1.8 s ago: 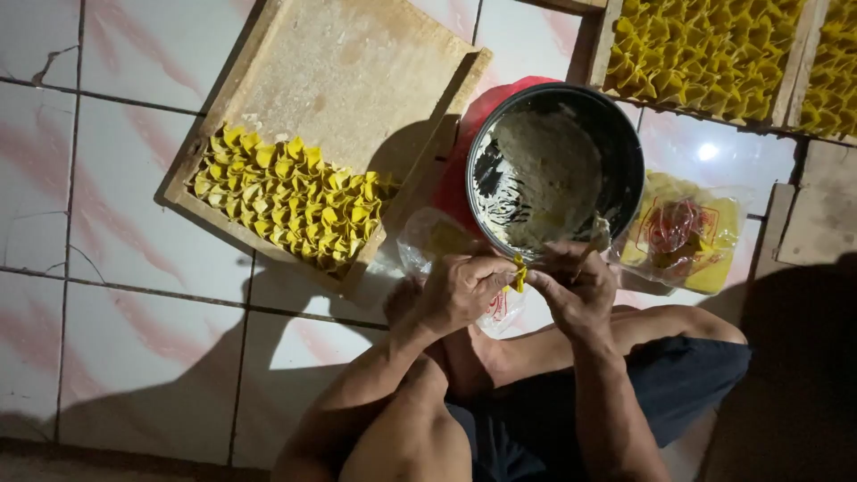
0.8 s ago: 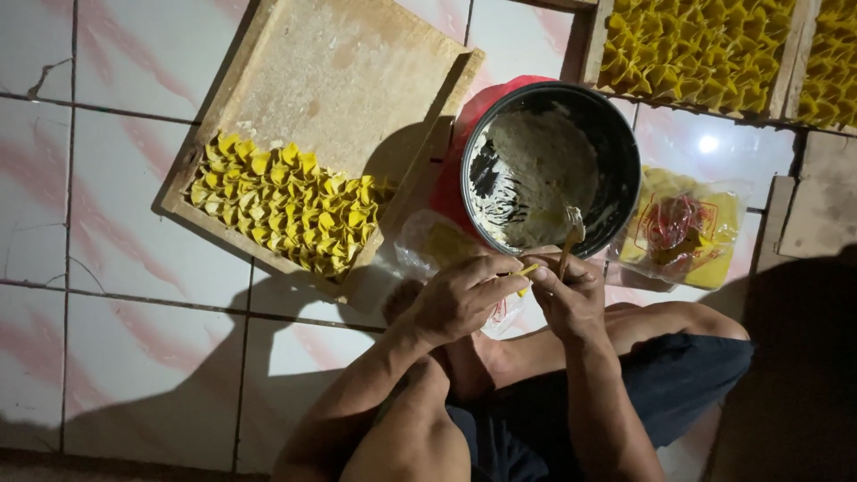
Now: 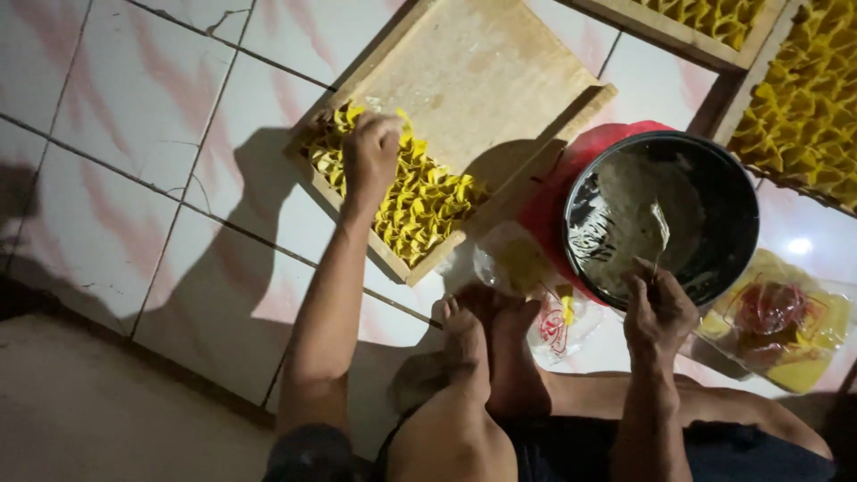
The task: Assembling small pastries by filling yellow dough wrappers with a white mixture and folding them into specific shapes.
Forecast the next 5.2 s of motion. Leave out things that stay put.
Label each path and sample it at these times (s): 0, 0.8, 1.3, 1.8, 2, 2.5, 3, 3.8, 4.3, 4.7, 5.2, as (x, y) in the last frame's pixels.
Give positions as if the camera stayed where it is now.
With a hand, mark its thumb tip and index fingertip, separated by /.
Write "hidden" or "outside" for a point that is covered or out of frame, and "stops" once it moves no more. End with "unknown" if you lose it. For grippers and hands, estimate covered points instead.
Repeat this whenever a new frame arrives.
metal fork: (662, 241) (647, 245) (644, 244) (642, 244) (644, 248) (650, 244) (648, 245) (651, 269) (651, 272) (650, 274) (667, 277)
yellow dough wrapper: hidden hidden hidden hidden hidden hidden hidden (530, 265) (544, 265) (542, 253) (602, 246)
left hand: (394, 131)/(403, 125) (383, 127)/(382, 124) (384, 118)/(383, 109) (386, 124)/(389, 121) (384, 122)/(389, 118) (520, 265)/(517, 273) (503, 268)/(505, 288) (534, 250)/(534, 257) (539, 241)/(537, 261) (534, 231)/(540, 249) (598, 219)/(611, 236)
right hand: (626, 270)/(633, 266) (622, 274)/(629, 268) (623, 274)/(627, 270) (619, 277)/(623, 274) (621, 279)/(627, 276) (622, 273)/(630, 267) (625, 276)/(632, 266) (672, 292)/(658, 282) (667, 286)/(669, 291) (662, 275)/(664, 272) (697, 308)/(691, 304)

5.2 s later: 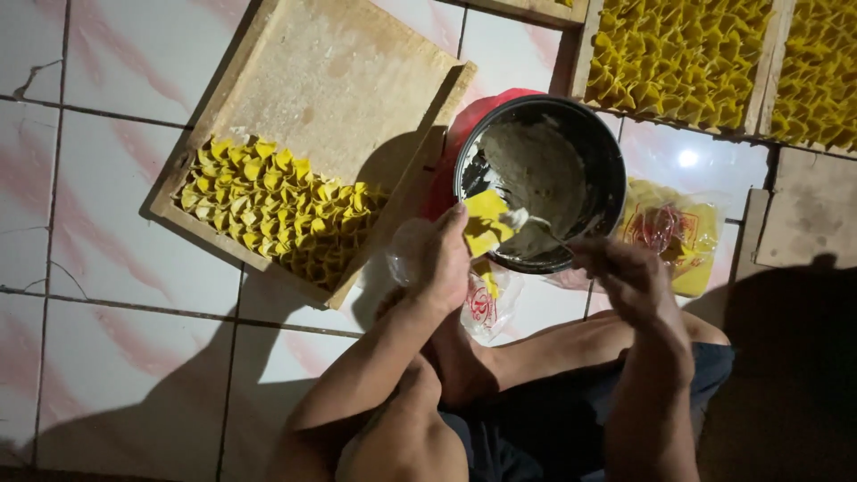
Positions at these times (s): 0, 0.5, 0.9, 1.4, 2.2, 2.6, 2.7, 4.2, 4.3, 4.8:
metal fork: (552, 234) (515, 245) (547, 231) (563, 226) (580, 227) (588, 229) (587, 229) (573, 221) (574, 222) (568, 207)
yellow dough wrapper: (485, 222) (480, 216) (469, 217) (508, 254) (528, 252) (524, 258) (523, 259) (516, 264) (523, 261) (477, 255)
left hand: (472, 197)/(491, 209) (446, 196)/(461, 197) (439, 193)/(449, 198) (503, 226)/(511, 236) (515, 268)/(510, 254) (513, 262)/(517, 254) (513, 264)/(516, 255) (502, 264)/(521, 249) (508, 269)/(528, 268) (474, 263)/(477, 252)
right hand: (583, 256)/(578, 253) (530, 273)/(532, 252) (563, 270)/(560, 258) (524, 256)/(533, 249) (537, 255)/(543, 250) (527, 260)/(538, 250) (525, 259)/(537, 251) (526, 264)/(552, 222) (526, 264)/(552, 220) (537, 246)/(556, 209)

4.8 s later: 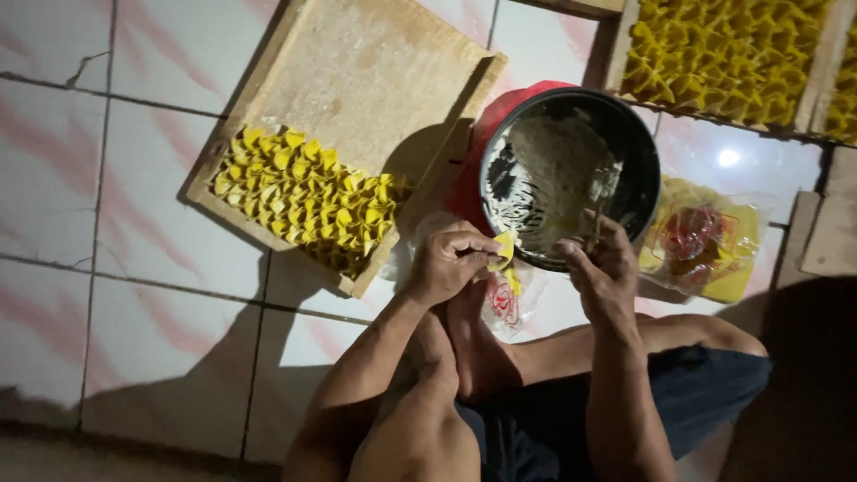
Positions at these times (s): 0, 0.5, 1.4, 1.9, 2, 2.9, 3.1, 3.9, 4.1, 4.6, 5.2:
metal fork: (599, 205) (596, 207) (543, 194) (551, 197) (561, 192) (554, 187) (553, 186) hidden hidden hidden (573, 228)
yellow dough wrapper: (502, 249) (349, 172) hidden hidden hidden hidden hidden hidden hidden hidden hidden
yellow dough wrapper: hidden hidden hidden hidden hidden (465, 257) (463, 249) (459, 256) (458, 257) (485, 253) (477, 233)
left hand: (498, 257)/(502, 247) (343, 180)/(350, 177) (265, 125)/(270, 111) (268, 121)/(265, 106) (304, 132)/(295, 108) (447, 262)/(439, 269) (449, 249)/(446, 251) (448, 240)/(461, 237) (441, 242)/(454, 241) (479, 239)/(492, 238) (461, 216)/(474, 210)
right hand: (565, 243)/(586, 207) (560, 244)/(582, 212) (539, 222)/(535, 232) (551, 222)/(545, 229) (562, 219)/(555, 211) (555, 218)/(547, 209) (554, 220)/(548, 209) (613, 235)/(617, 245) (606, 235)/(611, 243) (585, 233)/(595, 238) (599, 250)/(588, 234)

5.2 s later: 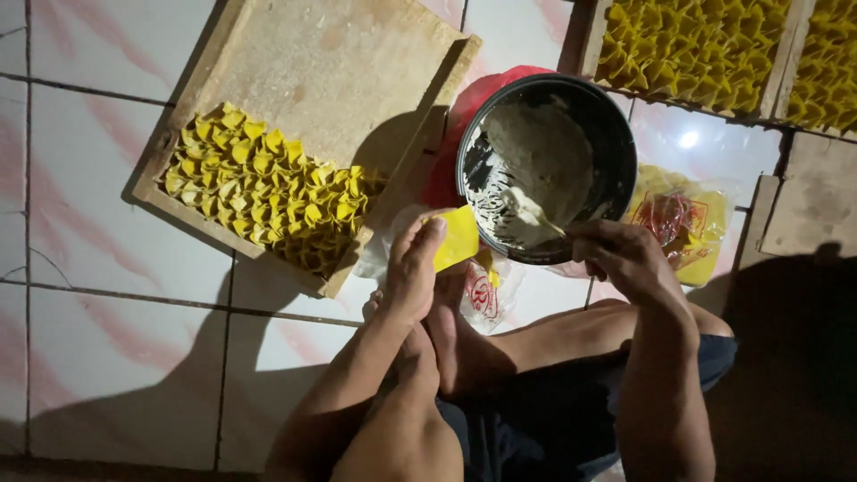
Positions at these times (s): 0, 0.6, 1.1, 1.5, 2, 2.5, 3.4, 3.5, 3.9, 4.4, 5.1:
metal fork: (552, 226) (511, 243) (515, 247) (594, 242) (606, 232) (600, 244) (571, 254) (562, 255) (562, 245) (550, 228) (545, 210)
yellow dough wrapper: (455, 237) (482, 216) (483, 219) (490, 233) (521, 251) (530, 259) (513, 270) (509, 271) (507, 271) (511, 270) (483, 263)
left hand: (439, 220)/(451, 212) (448, 190)/(469, 195) (448, 190)/(471, 194) (474, 207)/(478, 215) (539, 288)/(516, 231) (515, 264)/(521, 263) (505, 272)/(508, 273) (501, 274)/(500, 275) (498, 273)/(502, 268) (496, 271)/(518, 261) (468, 270)/(476, 264)
right hand: (579, 248)/(567, 231) (518, 277)/(525, 255) (542, 283)/(536, 267) (544, 267)/(556, 243) (544, 256)/(555, 249) (535, 266)/(545, 253) (515, 274)/(544, 250) (514, 273)/(544, 239) (522, 276)/(552, 236) (526, 266)/(549, 227) (523, 253)/(538, 233)

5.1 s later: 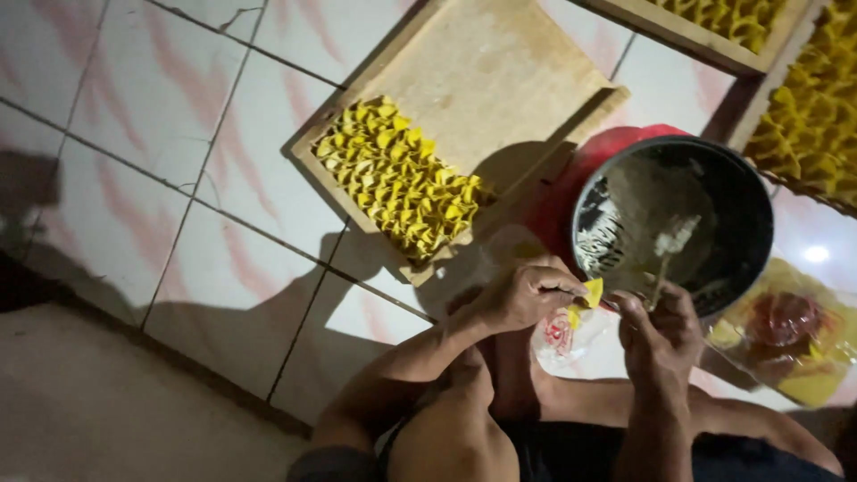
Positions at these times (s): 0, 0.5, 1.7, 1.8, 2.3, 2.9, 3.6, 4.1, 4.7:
metal fork: (664, 264) (668, 258) (654, 246) (663, 246) (665, 250) (655, 241) (587, 275) (587, 292) (673, 281)
yellow dough wrapper: (592, 292) (394, 112) hidden hidden hidden hidden hidden hidden hidden
yellow dough wrapper: hidden hidden hidden hidden hidden (533, 276) (553, 290) (513, 258) (508, 268)
yellow dough wrapper: hidden hidden hidden hidden hidden hidden hidden (543, 301) (556, 280)
left hand: (574, 295)/(585, 291) (386, 119)/(394, 114) (374, 88)/(379, 70) (414, 113)/(421, 102) (511, 284)/(509, 294) (517, 276)/(511, 275) (542, 284)/(542, 282) (505, 247)/(526, 252) (499, 261)/(503, 262)
right hand: (627, 299)/(650, 284) (638, 282)/(654, 268) (639, 272)/(645, 271) (643, 272)/(652, 264) (642, 281)/(653, 268) (635, 273)/(646, 259) (559, 303)/(575, 297) (565, 324)/(578, 314) (694, 306)/(673, 292)

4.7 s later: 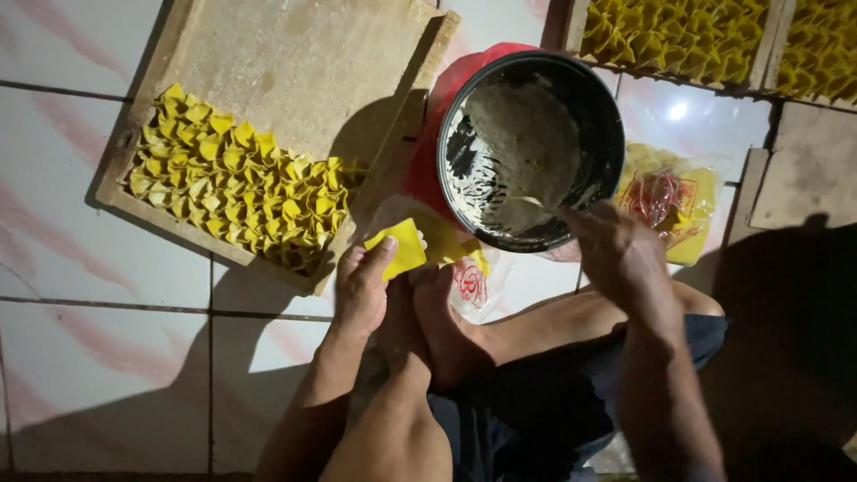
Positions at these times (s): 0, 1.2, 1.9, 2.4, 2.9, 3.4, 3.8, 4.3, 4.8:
metal fork: (552, 210) hidden (541, 228) (505, 242) (575, 238) (587, 242) (590, 240) (583, 240) (576, 239)
yellow dough wrapper: (398, 249) (448, 248) (477, 218) (472, 217) (486, 237) (510, 262) (524, 254) (514, 267) (509, 272)
left hand: (384, 246)/(391, 243) (437, 233)/(452, 229) (452, 202)/(466, 209) (434, 192)/(448, 202) (474, 208)/(478, 213) (519, 243)/(520, 247) (519, 263)/(510, 253) (505, 270)/(510, 263) (499, 275)/(506, 269)
right hand: (576, 228)/(555, 221) (558, 232)/(563, 236) (569, 266)/(566, 242) (524, 274)/(526, 252) (532, 262)/(544, 235) (526, 267)/(539, 250) (536, 264)/(546, 248) (515, 270)/(531, 245) (516, 271)/(543, 231)

